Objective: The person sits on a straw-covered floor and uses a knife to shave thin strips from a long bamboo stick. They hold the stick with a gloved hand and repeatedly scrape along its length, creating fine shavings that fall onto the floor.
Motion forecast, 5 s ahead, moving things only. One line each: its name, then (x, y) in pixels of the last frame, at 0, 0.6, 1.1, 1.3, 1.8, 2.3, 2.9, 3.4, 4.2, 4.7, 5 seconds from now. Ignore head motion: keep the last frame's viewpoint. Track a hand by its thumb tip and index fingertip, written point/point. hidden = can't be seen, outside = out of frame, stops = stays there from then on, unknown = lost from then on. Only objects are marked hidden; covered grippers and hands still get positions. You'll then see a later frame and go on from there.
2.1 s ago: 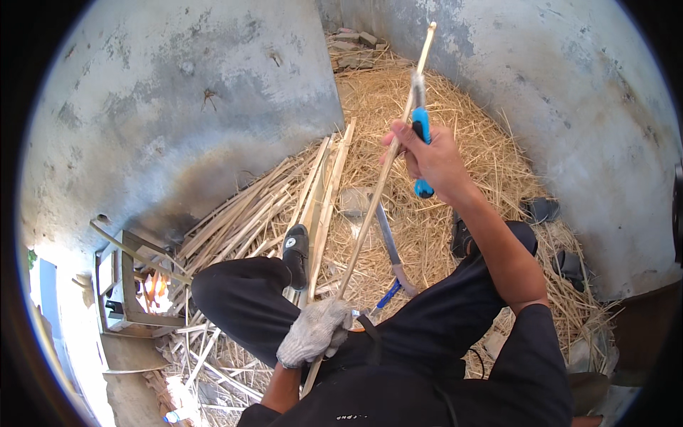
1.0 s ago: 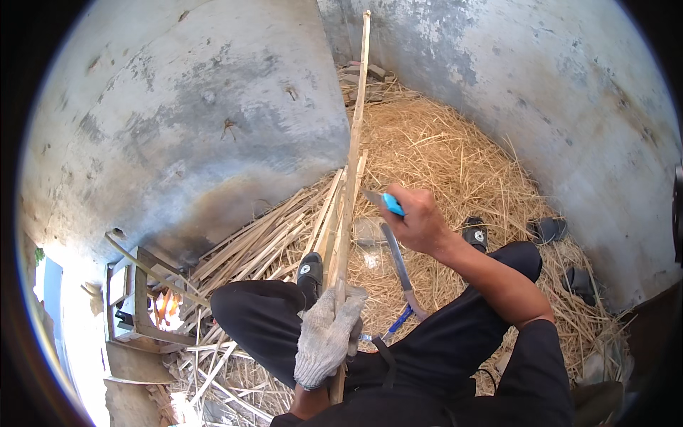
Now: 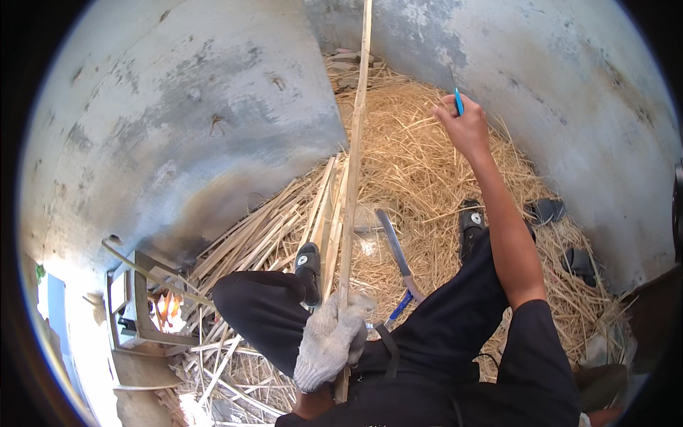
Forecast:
long bamboo stick: (351, 197) (348, 209) (308, 212) (328, 212) (347, 208) (368, 213) (321, 203) (311, 215) (299, 208) (342, 205) (400, 230)
blue-handled utility knife: (459, 102) (363, 198) (403, 141) (355, 221) (366, 179) (391, 137) (348, 219) (444, 114) (457, 120) (357, 236) (444, 114)
left hand: (357, 305)/(368, 308) (350, 300)/(361, 296) (315, 305)/(331, 311) (323, 307)/(342, 313) (341, 309)/(359, 318) (360, 318)/(372, 330) (312, 300)/(335, 314) (304, 308)/(320, 334) (291, 293)/(313, 323) (329, 279)/(345, 312) (371, 337)/(376, 367)
right hand: (443, 98)/(448, 115) (357, 201)/(369, 197) (385, 132)/(395, 149) (347, 211)/(354, 206) (354, 176)/(367, 175) (380, 117)/(391, 132) (337, 214)/(347, 213) (421, 116)/(420, 132) (440, 114)/(441, 132) (346, 219)/(362, 229) (439, 117)/(437, 136)

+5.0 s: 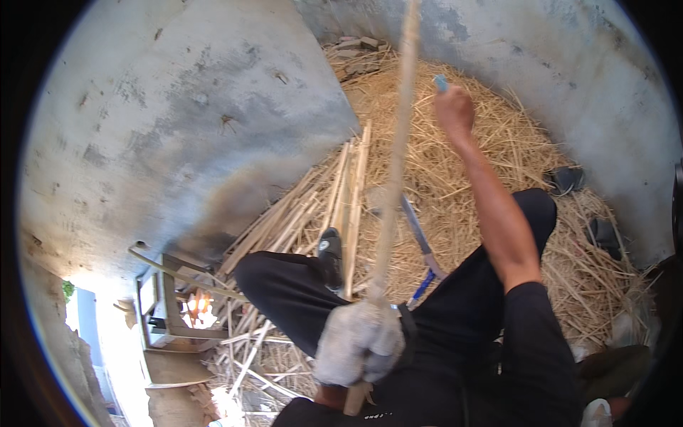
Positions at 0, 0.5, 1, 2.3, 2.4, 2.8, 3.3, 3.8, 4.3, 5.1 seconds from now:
long bamboo stick: (393, 197) (345, 177) (310, 182) (324, 176) (324, 177) (362, 183) (337, 178) (332, 184) (342, 187) (355, 189)
blue-handled utility knife: (442, 85) (365, 201) (413, 100) (386, 176) (367, 186) (389, 98) (380, 170) (409, 94) (359, 190) (384, 106)
left hand: (367, 308)/(377, 341) (334, 247)/(355, 279) (315, 259)/(333, 285) (320, 242)/(340, 268) (324, 246)/(343, 272) (371, 286)/(377, 309) (333, 261)/(351, 289) (334, 269)/(345, 295) (340, 274)/(351, 304) (355, 293)/(362, 320)
right hand: (438, 89)/(438, 108) (352, 184)/(373, 194) (404, 88)/(408, 111) (367, 165)/(383, 180) (350, 176)/(367, 187) (388, 108)/(391, 122) (360, 160)/(372, 176) (397, 82)/(399, 104) (344, 176)/(357, 185) (377, 99)/(387, 115)

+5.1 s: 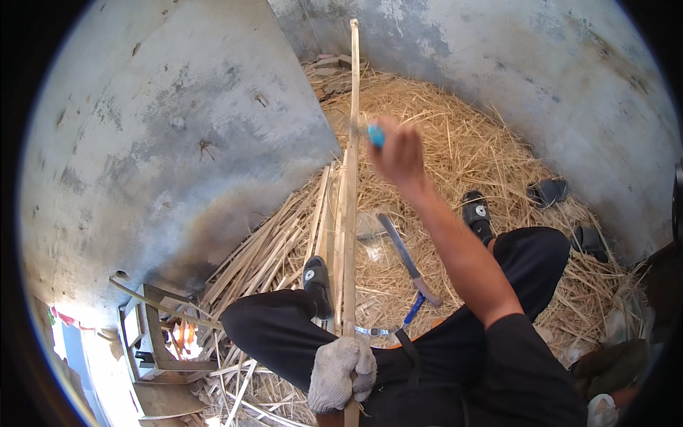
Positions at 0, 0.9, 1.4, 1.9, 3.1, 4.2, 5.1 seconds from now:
long bamboo stick: (350, 230) (352, 226) (313, 254) (376, 230) (388, 265) (350, 250) (325, 249)
blue-handled utility knife: (376, 136) (395, 105) (457, 64) (431, 107) (446, 77) (399, 169) (369, 239)
left hand: (358, 336)/(366, 361) (356, 347)/(363, 368) (327, 343)/(338, 365) (372, 361)/(373, 382) (376, 369)/(375, 391) (347, 334)/(359, 358) (323, 327)/(340, 357)
right hand: (368, 128)/(379, 145) (361, 108)/(369, 125) (444, 69)/(456, 72) (399, 98)/(394, 111) (425, 79)/(428, 90) (381, 183)/(396, 190) (352, 242)/(370, 237)

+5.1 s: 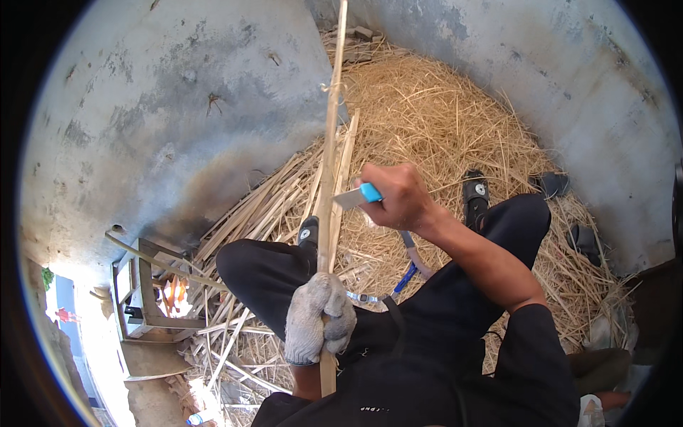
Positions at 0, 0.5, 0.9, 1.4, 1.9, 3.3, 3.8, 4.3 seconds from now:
long bamboo stick: (326, 195) (351, 200) (332, 191) (333, 186) (329, 191) (342, 173) (354, 175) (332, 179)
blue-handled utility knife: (369, 192) (423, 118) (359, 210) (347, 193) (364, 198) (385, 159) (368, 148) (402, 147)
left hand: (315, 276)/(329, 309) (345, 296)/(352, 326) (317, 272)/(339, 308) (311, 230)/(330, 271) (315, 230)/(339, 259) (332, 211)/(355, 240) (343, 212)/(360, 246) (322, 221)/(343, 249)
right hand: (352, 193)/(370, 191) (406, 113)/(414, 127) (344, 213)/(360, 204) (339, 181)/(351, 185) (350, 192)/(363, 193) (366, 153)/(377, 165) (355, 142)/(372, 152) (382, 132)/(393, 154)

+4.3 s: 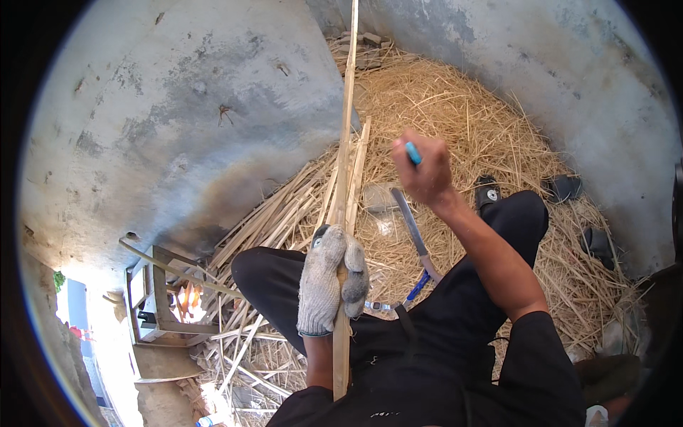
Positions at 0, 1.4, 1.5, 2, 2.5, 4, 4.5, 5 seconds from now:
long bamboo stick: (341, 187) (349, 176) (360, 177) (346, 186) (335, 183) (374, 166) (357, 175) (378, 174)
blue-handled utility knife: (413, 153) (411, 149) (386, 175) (363, 158) (379, 180) (387, 184) (449, 115) (393, 180)
left hand: (333, 229)/(353, 257) (352, 233)/(368, 232) (361, 238)/(372, 219) (353, 242)/(346, 212) (341, 259)/(335, 225) (379, 256)/(363, 219) (374, 271)/(357, 233) (384, 269)/(369, 231)
right hand: (392, 137)/(404, 159) (389, 134)/(399, 155) (369, 164)/(383, 172) (361, 144)/(372, 158) (364, 162)/(380, 178) (372, 172)/(384, 182) (431, 104)/(435, 125) (378, 164)/(391, 177)

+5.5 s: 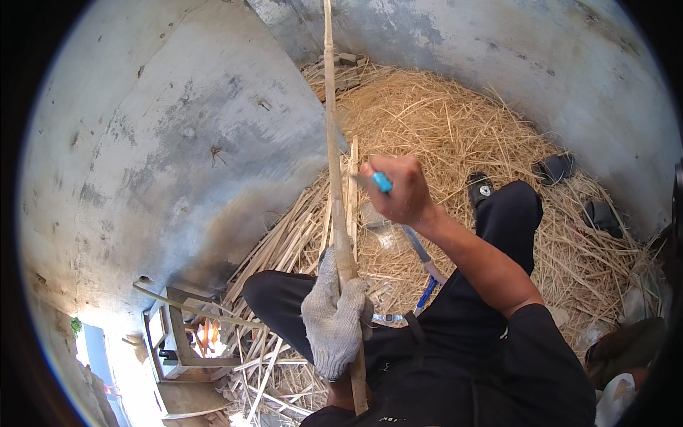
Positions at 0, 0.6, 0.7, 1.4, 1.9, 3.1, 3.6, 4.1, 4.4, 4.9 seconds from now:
long bamboo stick: (336, 197) (324, 202) (320, 200) (357, 203) (359, 203) (323, 206) (338, 205) (338, 216) (326, 219) (329, 220)
blue-handled utility knife: (381, 183) (406, 141) (401, 158) (406, 146) (375, 195) (371, 207) (380, 206) (377, 202) (362, 236) (355, 247)
left hand: (355, 280)/(336, 248) (352, 291)/(336, 254) (347, 287)/(329, 253) (375, 305)/(359, 265) (372, 297)/(357, 260) (340, 294)/(330, 267) (341, 286)/(344, 264) (333, 278)/(363, 263) (326, 267)/(356, 275) (331, 261)/(359, 282)
right hand: (365, 172)/(384, 186) (385, 136)/(396, 154) (378, 149)/(390, 165) (386, 136)/(399, 155) (357, 173)/(372, 186) (348, 198)/(371, 211) (347, 203)/(343, 215) (342, 203)/(343, 217) (338, 227)/(357, 238) (336, 231)/(353, 242)

